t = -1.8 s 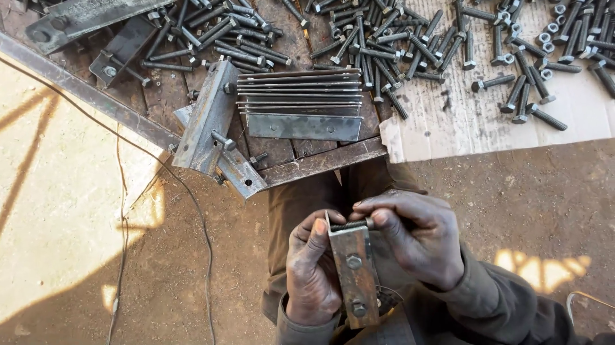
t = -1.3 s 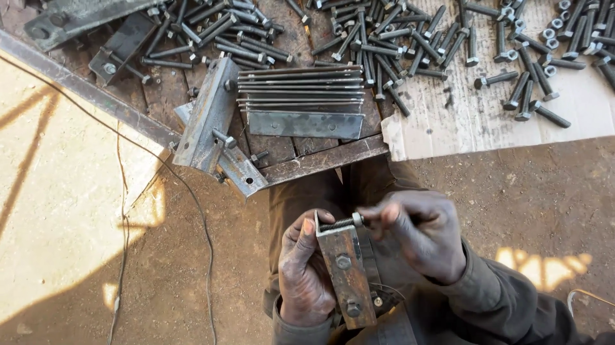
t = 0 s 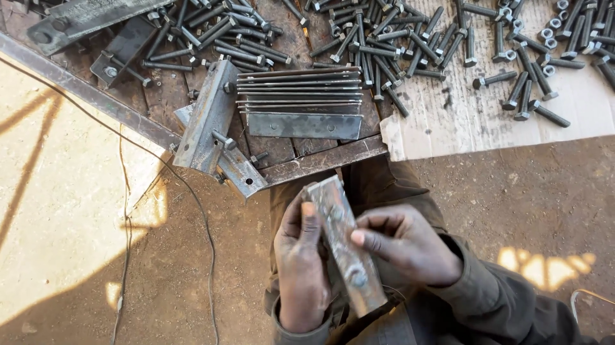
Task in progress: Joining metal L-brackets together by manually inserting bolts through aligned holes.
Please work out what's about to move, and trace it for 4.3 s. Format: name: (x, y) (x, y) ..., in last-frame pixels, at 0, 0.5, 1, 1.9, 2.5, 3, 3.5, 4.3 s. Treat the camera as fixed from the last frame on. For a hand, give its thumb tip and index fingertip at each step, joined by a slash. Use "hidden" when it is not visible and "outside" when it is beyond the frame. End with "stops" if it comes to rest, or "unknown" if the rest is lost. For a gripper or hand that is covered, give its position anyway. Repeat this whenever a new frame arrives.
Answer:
rusty steel L-bracket: (344, 246) (326, 237) (312, 247) (314, 248) (312, 253) (314, 251) (313, 251) (346, 244)
steel hex nut: (337, 196) (326, 177) (300, 188) (302, 187) (303, 191) (304, 190) (302, 189) hidden
steel hex nut: hidden (385, 221) (370, 263) (366, 277) (363, 288) (362, 283) (359, 283) hidden
left hand: (309, 211)/(313, 192) (330, 232)/(325, 213) (315, 224)/(307, 236) (327, 228)/(314, 230) (324, 233)/(309, 230) (324, 229)/(312, 230) (321, 231)/(311, 219) (335, 229)/(334, 203)
right hand: (352, 239)/(344, 243) (382, 205)/(371, 193) (370, 271)/(350, 245) (376, 288)/(358, 275) (373, 293)/(360, 263) (371, 280)/(380, 233) (368, 282)/(373, 228) (358, 259)/(377, 269)

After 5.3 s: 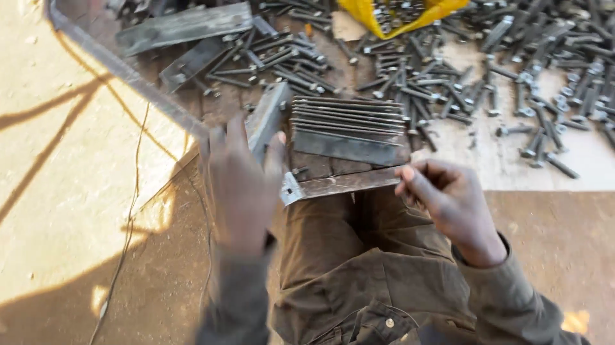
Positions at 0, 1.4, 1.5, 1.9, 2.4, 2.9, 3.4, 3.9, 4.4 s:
grey steel L-bracket: (266, 120) (333, 228) (350, 234) (379, 256) (406, 252) (395, 255) (370, 249) (362, 260) (350, 261)
steel hex bolt: hidden hidden (570, 135) (484, 178) (420, 221) (382, 209) (343, 210) (344, 215) (335, 222)
steel hex bolt: hidden (573, 144) (577, 159) (505, 205) (444, 238) (435, 244) (427, 285) hidden hidden
left hand: (280, 136)/(245, 114) (325, 220)/(335, 203) (342, 222)/(363, 222) (363, 241)/(371, 231) (399, 250)/(402, 249) (390, 244)/(387, 225) (366, 239)/(359, 232) (358, 234)/(361, 238) (348, 236)/(340, 231)
right hand: (404, 172)/(396, 178) (569, 150)/(576, 139) (579, 156)/(578, 147) (505, 215)/(497, 194) (448, 241)/(429, 229) (438, 249)/(426, 229) (458, 329)/(414, 305) (522, 141)/(511, 134) (570, 114)/(540, 97)

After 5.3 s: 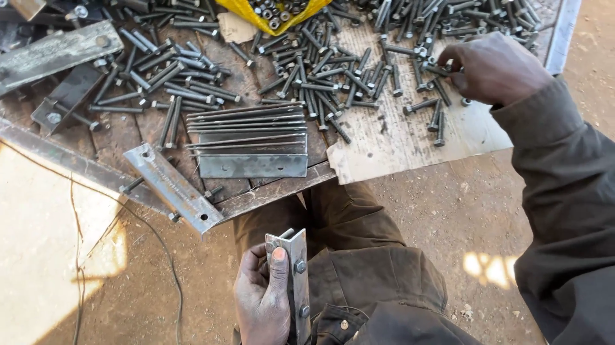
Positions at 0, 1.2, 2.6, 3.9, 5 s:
grey steel L-bracket: (290, 286) (284, 306) (325, 311) (313, 316) (302, 295)
steel hex bolt: (284, 237) (274, 255) (321, 269) (305, 266) (279, 234)
steel hex nut: hidden (436, 77) (344, 261) (322, 262) (293, 229)
left hand: (280, 252)/(281, 247) (246, 274)/(269, 248) (292, 284)/(318, 268) (267, 266)/(298, 261) (251, 250)/(276, 226)
right hand: (452, 81)/(440, 64) (444, 73)/(433, 78) (340, 241)/(354, 275) (342, 273)/(348, 295) (311, 318)/(329, 315)

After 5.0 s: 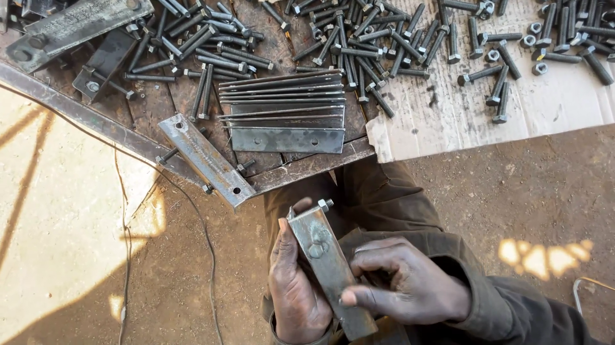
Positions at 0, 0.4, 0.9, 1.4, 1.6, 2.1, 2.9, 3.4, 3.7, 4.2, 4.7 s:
grey steel L-bracket: (332, 273) (339, 248) (322, 246) (316, 254) (316, 252) (314, 254) (308, 259) (311, 257) (312, 257) (314, 256) (315, 252)
steel hex bolt: hidden hidden (362, 274) (361, 280) (361, 278) (357, 281) (349, 298) (349, 294) (350, 294) (352, 290) hidden
steel hex nut: (324, 205) (343, 182) (311, 178) (299, 185) (297, 185) (297, 187) (301, 186) (304, 185) (304, 187) (304, 188) (296, 183)
steel hex nut: hidden hidden (393, 231) (377, 259) (372, 273) (364, 276) (359, 295) (358, 292) (358, 292) (356, 290) (353, 282)
left hand: (281, 224)/(307, 201) (352, 237)/(333, 204) (300, 226)/(309, 217) (293, 231)/(302, 226) (293, 229)/(297, 205) (293, 231)/(298, 214) (288, 232)/(300, 207) (291, 227)/(302, 210) (290, 229)/(307, 230) (292, 227)/(308, 245) (291, 223)/(303, 207)
right hand: (341, 298)/(360, 295) (349, 267)/(344, 247) (399, 229)/(377, 216) (381, 263)/(365, 248) (375, 279)/(374, 268) (363, 290)/(366, 269) (385, 290)/(377, 295) (377, 278)/(384, 244) (367, 292)/(373, 229) (374, 297)/(360, 239) (372, 260)/(362, 256)

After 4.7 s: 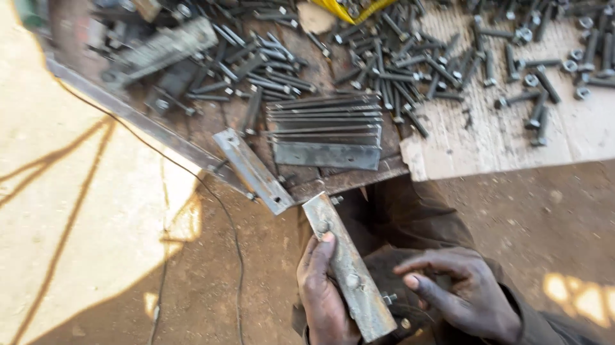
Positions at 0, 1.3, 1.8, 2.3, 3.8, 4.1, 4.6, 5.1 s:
grey steel L-bracket: (349, 267) (181, 50) stops
steel L-bracket with rust streak: (253, 172) (250, 189) (281, 229) (320, 242) (346, 257) (347, 257) (339, 251) (345, 255)
pair of steel hex bolts: hidden (550, 121) (536, 132) (535, 131) (395, 296) hidden hidden hidden
left hand: (329, 237)/(341, 223) (270, 194)/(233, 193) (285, 232)/(278, 220) (313, 232)/(317, 211) (351, 228)/(328, 218) (364, 233)/(336, 234) (371, 249)/(316, 218) (359, 260)/(319, 213)
right hand: (406, 280)/(396, 275) (490, 184)/(501, 168) (529, 131)/(533, 117) (534, 145)/(541, 131) (402, 301)/(395, 294) (378, 319)/(372, 284) (374, 316)/(385, 295) (561, 110)/(566, 84)

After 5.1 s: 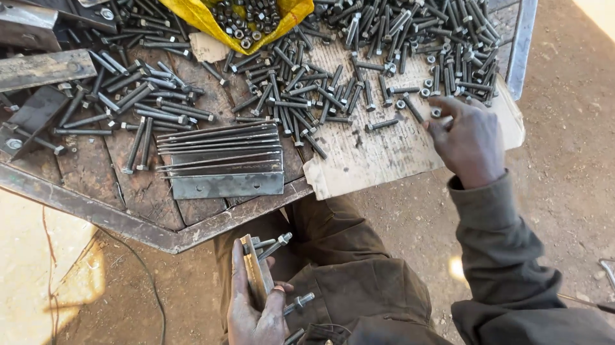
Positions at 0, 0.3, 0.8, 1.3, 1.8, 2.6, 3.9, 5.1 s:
steel L-bracket with rust streak: (261, 286) (270, 283) (272, 297) (292, 307) (298, 307) (298, 311) (302, 312) (268, 310)
steel hex nut: (435, 113) (424, 114) (404, 114) (325, 234) (308, 242) (313, 244) (319, 250) (264, 244)
left hand: (277, 287)/(232, 244) (283, 286)/(240, 237) (279, 289)/(241, 242) (289, 301)/(263, 240) (298, 301)/(274, 240) (299, 311)/(286, 240) (303, 319)/(294, 245) (271, 306)/(235, 252)
right hand: (426, 125)/(427, 104) (408, 113)/(409, 100) (400, 121)/(403, 110) (329, 238)/(319, 230) (311, 250)/(308, 235) (343, 235)/(335, 247) (349, 243)/(337, 233) (327, 257)/(313, 243)

